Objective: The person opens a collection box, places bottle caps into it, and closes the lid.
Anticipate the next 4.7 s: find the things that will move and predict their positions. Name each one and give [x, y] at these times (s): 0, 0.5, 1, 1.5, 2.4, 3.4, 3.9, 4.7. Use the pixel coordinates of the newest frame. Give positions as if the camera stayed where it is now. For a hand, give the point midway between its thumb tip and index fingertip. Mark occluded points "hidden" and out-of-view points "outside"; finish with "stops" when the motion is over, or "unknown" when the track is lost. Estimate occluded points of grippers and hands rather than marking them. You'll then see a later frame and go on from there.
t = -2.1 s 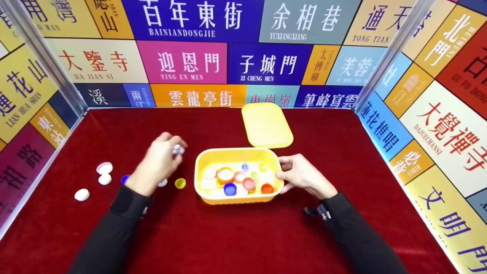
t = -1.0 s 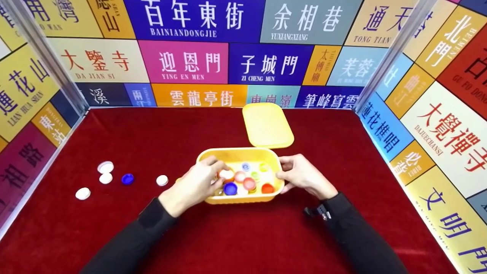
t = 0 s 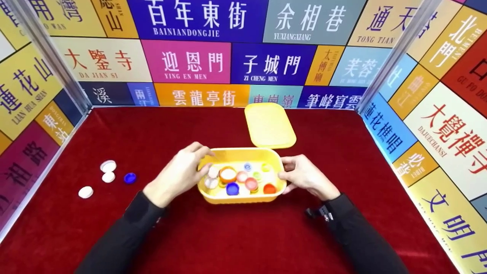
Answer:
white bottle cap: [165, 181] [165, 181] [166, 178] [167, 176] [206, 154] [239, 162] stops
left hand: [217, 157] [187, 158] [175, 174] [174, 172] [217, 150] [237, 160] [221, 155] [193, 170]

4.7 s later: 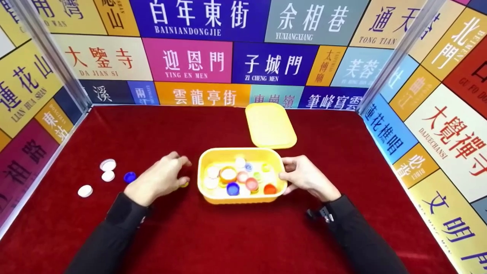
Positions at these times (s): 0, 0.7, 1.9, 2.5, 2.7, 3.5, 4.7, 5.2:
yellow bottle cap: [184, 183] [183, 182] [204, 165] [214, 192] stops
large white bottle cap: [108, 164] [108, 164] [108, 164] [108, 164] [108, 164] [108, 164] hidden [118, 161]
left hand: [194, 169] [190, 180] [213, 164] [224, 177] [224, 176] [193, 150] [124, 153] [123, 155]

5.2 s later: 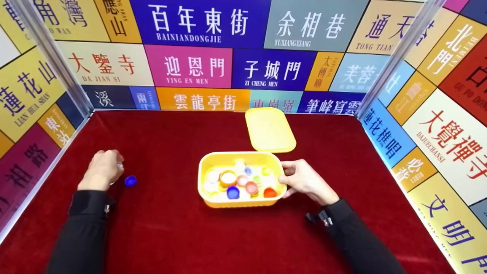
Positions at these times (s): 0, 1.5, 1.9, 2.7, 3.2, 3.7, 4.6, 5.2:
large white bottle cap: [119, 165] [221, 184] [218, 188] stops
white bottle cap: [86, 194] [86, 194] [86, 194] [86, 194] [88, 193] [90, 193] [119, 174] [208, 173]
left hand: [125, 160] [234, 180] [234, 180] [204, 161] [136, 167] [97, 186] [127, 169] [218, 169]

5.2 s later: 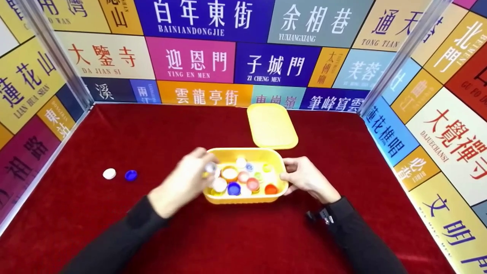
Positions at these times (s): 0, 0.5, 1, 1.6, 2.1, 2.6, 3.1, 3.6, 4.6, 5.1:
white bottle cap: [209, 168] [233, 188] stops
white bottle cap: [110, 174] [110, 174] [110, 174] [110, 174] [110, 174] [110, 173] [111, 173] [112, 171] [165, 156] [230, 158]
left hand: [220, 165] [243, 175] [238, 173] [228, 163] [179, 150] [132, 158] [117, 170] [118, 167] [176, 152] [236, 154]

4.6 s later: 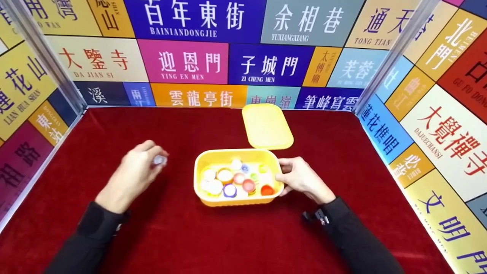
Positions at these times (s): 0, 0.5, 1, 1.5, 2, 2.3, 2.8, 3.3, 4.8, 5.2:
white bottle cap: [159, 160] [224, 160] [252, 161] [254, 167] stops
blue bottle cap: [125, 180] [125, 180] [125, 180] [125, 180] [125, 180] [125, 180] [125, 180] hidden [134, 178] [160, 164]
left hand: [170, 155] [231, 156] [258, 156] [258, 155] [254, 154] [244, 154] [216, 153] [176, 157] [143, 176] [170, 162]

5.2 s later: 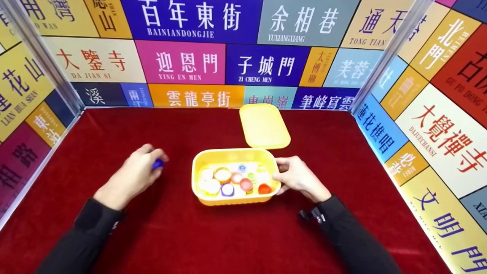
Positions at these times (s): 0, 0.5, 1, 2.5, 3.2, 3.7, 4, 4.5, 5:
blue bottle cap: [157, 164] [209, 161] [235, 176] [233, 182] stops
yellow plastic box: [236, 177] [236, 177] [236, 177] [236, 177] [235, 177] [238, 173] [234, 174] [227, 172] [230, 171]
left hand: [168, 161] [217, 160] [243, 174] [207, 156] [202, 165] [204, 160] [201, 160] stops

